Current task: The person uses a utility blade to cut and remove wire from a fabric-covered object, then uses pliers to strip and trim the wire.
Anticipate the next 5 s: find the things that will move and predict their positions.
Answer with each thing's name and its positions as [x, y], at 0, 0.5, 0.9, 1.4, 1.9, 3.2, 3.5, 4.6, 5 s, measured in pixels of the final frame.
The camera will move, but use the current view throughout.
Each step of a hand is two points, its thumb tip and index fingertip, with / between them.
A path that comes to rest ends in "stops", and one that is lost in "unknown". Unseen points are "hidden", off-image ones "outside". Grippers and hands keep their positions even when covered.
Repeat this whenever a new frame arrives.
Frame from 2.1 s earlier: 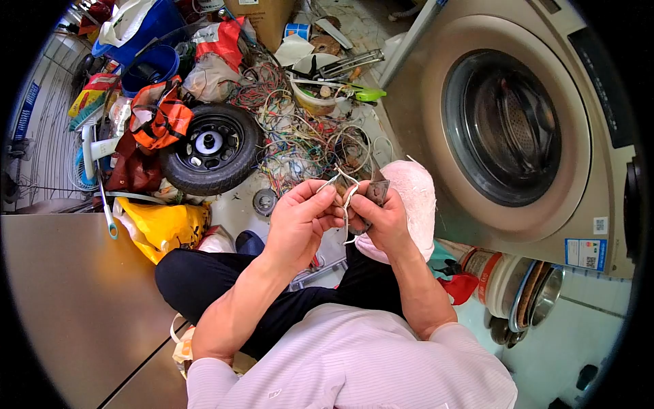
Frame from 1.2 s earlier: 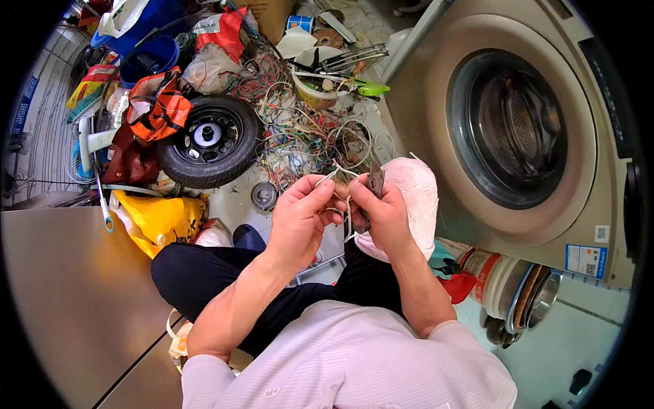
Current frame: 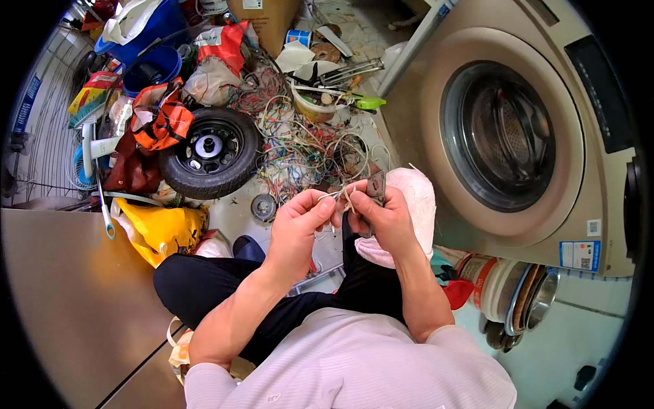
metal utility knife: [375, 189] [393, 159] [366, 187] [367, 180] [352, 131] [317, 120] [329, 108] [354, 115] [357, 112]
thin white wire: [338, 193] [342, 209] [316, 191] [306, 185] [283, 163] [292, 152] [301, 144] [313, 140] [320, 144]
left hand: [329, 196]/[333, 205] [326, 215]/[322, 224] [310, 205]/[313, 209] [293, 192]/[298, 194] [287, 173]/[291, 176] [288, 159]/[296, 157] [291, 157]/[300, 152] [305, 149]/[310, 152] [317, 149]/[322, 156]
right hand: [353, 193]/[346, 199] [385, 156]/[385, 154] [342, 189]/[337, 191] [346, 177]/[338, 177] [314, 128]/[315, 121] [291, 137]/[290, 137] [302, 119]/[303, 124] [332, 127]/[329, 129] [337, 117]/[339, 125]

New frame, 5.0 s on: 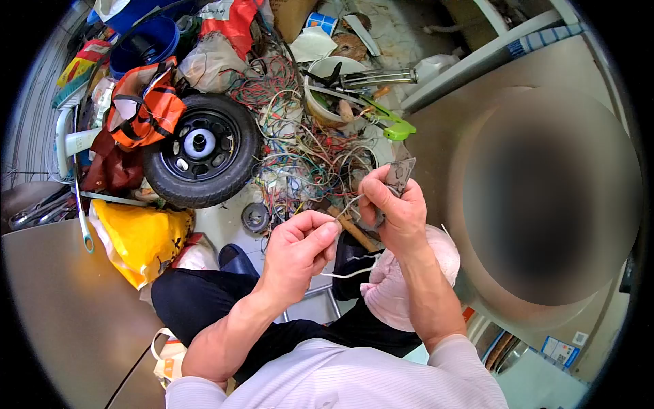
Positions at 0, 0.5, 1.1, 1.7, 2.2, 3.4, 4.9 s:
metal utility knife: [396, 179] [398, 178] [408, 173] [369, 203] [357, 211] [366, 216] [366, 228]
thin white wire: [339, 216] [345, 220] [344, 241] [333, 260] [326, 223] [322, 242] [335, 231]
left hand: [334, 223]/[339, 230] [344, 230]/[345, 234] [343, 241]/[354, 240] [334, 230]/[347, 230] [311, 205]/[317, 203] [280, 221]/[293, 218] [324, 247]/[330, 244]
right hand: [368, 181]/[367, 189] [365, 176]/[371, 188] [376, 169]/[378, 183] [339, 212]/[337, 217] [330, 219]/[329, 228] [338, 232]/[328, 230] [360, 234]/[355, 222]

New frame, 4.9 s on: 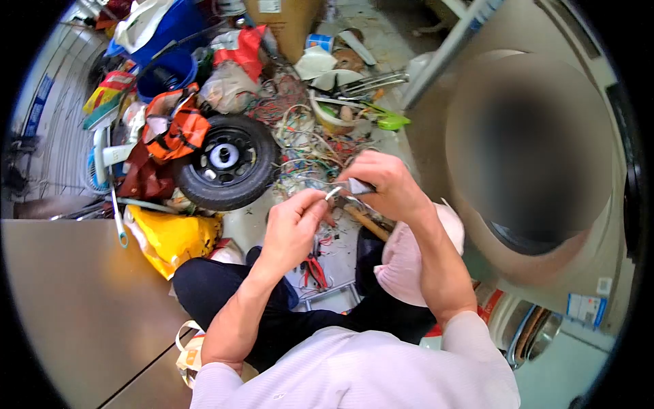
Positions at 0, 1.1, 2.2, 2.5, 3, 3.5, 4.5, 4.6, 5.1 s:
metal utility knife: [357, 187] [424, 268] [423, 255] [415, 263] [422, 258] [425, 259] [428, 279] [432, 279] [425, 283]
thin white wire: [332, 193] [418, 243] [416, 248] [421, 245] [417, 249] [411, 256] [414, 273] [417, 275] [403, 273]
left hand: [324, 206]/[330, 205] [406, 256]/[409, 254] [398, 262]/[399, 262] [404, 259]/[404, 261] [402, 263]/[401, 266] [396, 269]/[395, 271] [397, 286]/[399, 291] [397, 288]/[400, 293] [386, 283]/[388, 288]
right hand: [353, 194]/[345, 180] [422, 276]/[430, 256] [420, 268]/[427, 254] [417, 275]/[421, 259] [420, 269]/[427, 254] [421, 270]/[430, 254] [407, 282]/[404, 283] [410, 281]/[407, 285] [399, 284]/[399, 289]

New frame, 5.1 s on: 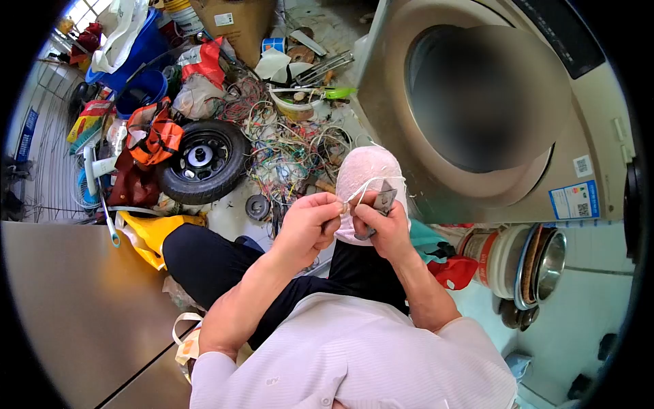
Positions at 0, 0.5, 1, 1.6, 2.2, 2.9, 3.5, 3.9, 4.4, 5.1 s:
metal utility knife: [382, 202] [377, 196] [376, 203] [409, 195] [459, 198] [370, 174] [317, 178] [304, 195] [386, 236] [427, 211]
thin white wire: [356, 193] [354, 195] [355, 203] [366, 195] [370, 170] [340, 161] [293, 164] [277, 195] [278, 194] [356, 191]
left hand: [340, 203]/[343, 208] [344, 206]/[344, 211] [342, 209]/[340, 215] [316, 201]/[322, 207] [320, 208]/[323, 212] [249, 164]/[287, 161] [241, 147]/[256, 137] [252, 139]/[261, 139] [187, 120]/[190, 123] [263, 129]/[271, 131]
right hand: [356, 207]/[358, 213] [353, 202]/[354, 206] [357, 207]/[356, 207] [403, 196]/[405, 192] [447, 198]/[446, 186] [357, 186]/[359, 188] [302, 190]/[306, 194] [285, 200]/[288, 205] [367, 244]/[368, 248] [415, 213]/[414, 211]

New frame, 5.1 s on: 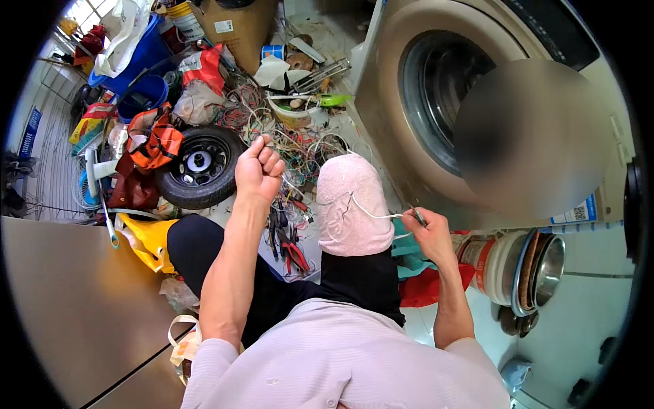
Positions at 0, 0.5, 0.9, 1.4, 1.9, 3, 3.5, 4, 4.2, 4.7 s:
metal utility knife: [419, 218] [379, 209] [379, 197] [356, 179] [331, 186] [340, 172] [331, 138] [303, 130] [288, 132] [225, 139]
thin white wire: [347, 197] [323, 200] [299, 191] [331, 176] [302, 182] [319, 207] [289, 203] [263, 194] [254, 197] [267, 196]
white insulation strip: hidden hidden hidden hidden hidden hidden [316, 154] [283, 144] [266, 145] [201, 168]
left hand: [258, 136]/[264, 138] [262, 134]/[269, 136] [259, 144]/[268, 145] [255, 168]/[250, 183] [304, 187]/[309, 179] [317, 215]/[319, 226] [287, 210]/[296, 214] [264, 199]/[271, 203] [256, 201]/[263, 205] [269, 199]/[272, 204]
right hand: [408, 219]/[407, 217] [368, 211]/[372, 197] [369, 199]/[372, 189] [346, 177]/[351, 176] [314, 189]/[321, 184] [326, 160]/[328, 165] [319, 125]/[312, 134] [285, 124]/[285, 127] [265, 133]/[269, 133] [208, 143]/[207, 143]

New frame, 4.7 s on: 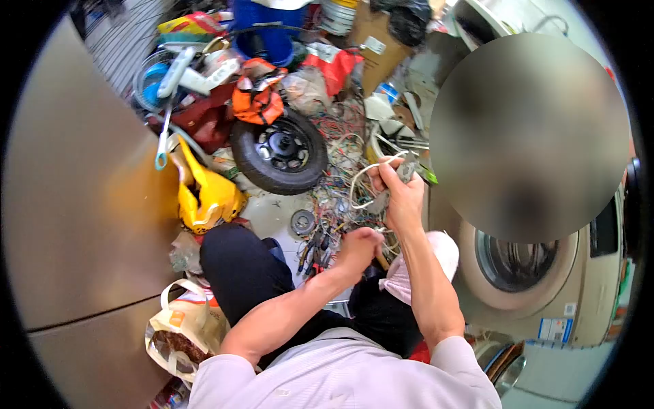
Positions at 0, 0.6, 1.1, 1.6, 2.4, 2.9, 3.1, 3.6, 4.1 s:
metal utility knife: [403, 174] [214, 127] [210, 123] [451, 200] [456, 254] [444, 247] [436, 241] [424, 246] [407, 270]
thin white wire: [381, 232] hidden hidden [411, 236] [441, 253] [430, 241] [421, 232] [405, 227] [405, 232]
white insulation strip: [358, 177] [190, 176] hidden hidden hidden hidden hidden hidden hidden
left hand: [380, 236]/[382, 242] [399, 246]/[410, 235] [403, 239]/[401, 231] [410, 237]/[414, 241] [440, 257]/[437, 269] [430, 247]/[426, 247] [419, 237]/[418, 240] [404, 219]/[403, 232] [400, 217]/[402, 226]
right hand: [385, 164]/[380, 162] [197, 139]/[200, 144] [200, 136]/[201, 134] [438, 205]/[436, 206] [444, 256]/[443, 250] [431, 246]/[428, 243] [428, 238]/[423, 231] [411, 244]/[408, 247] [402, 262]/[405, 255]

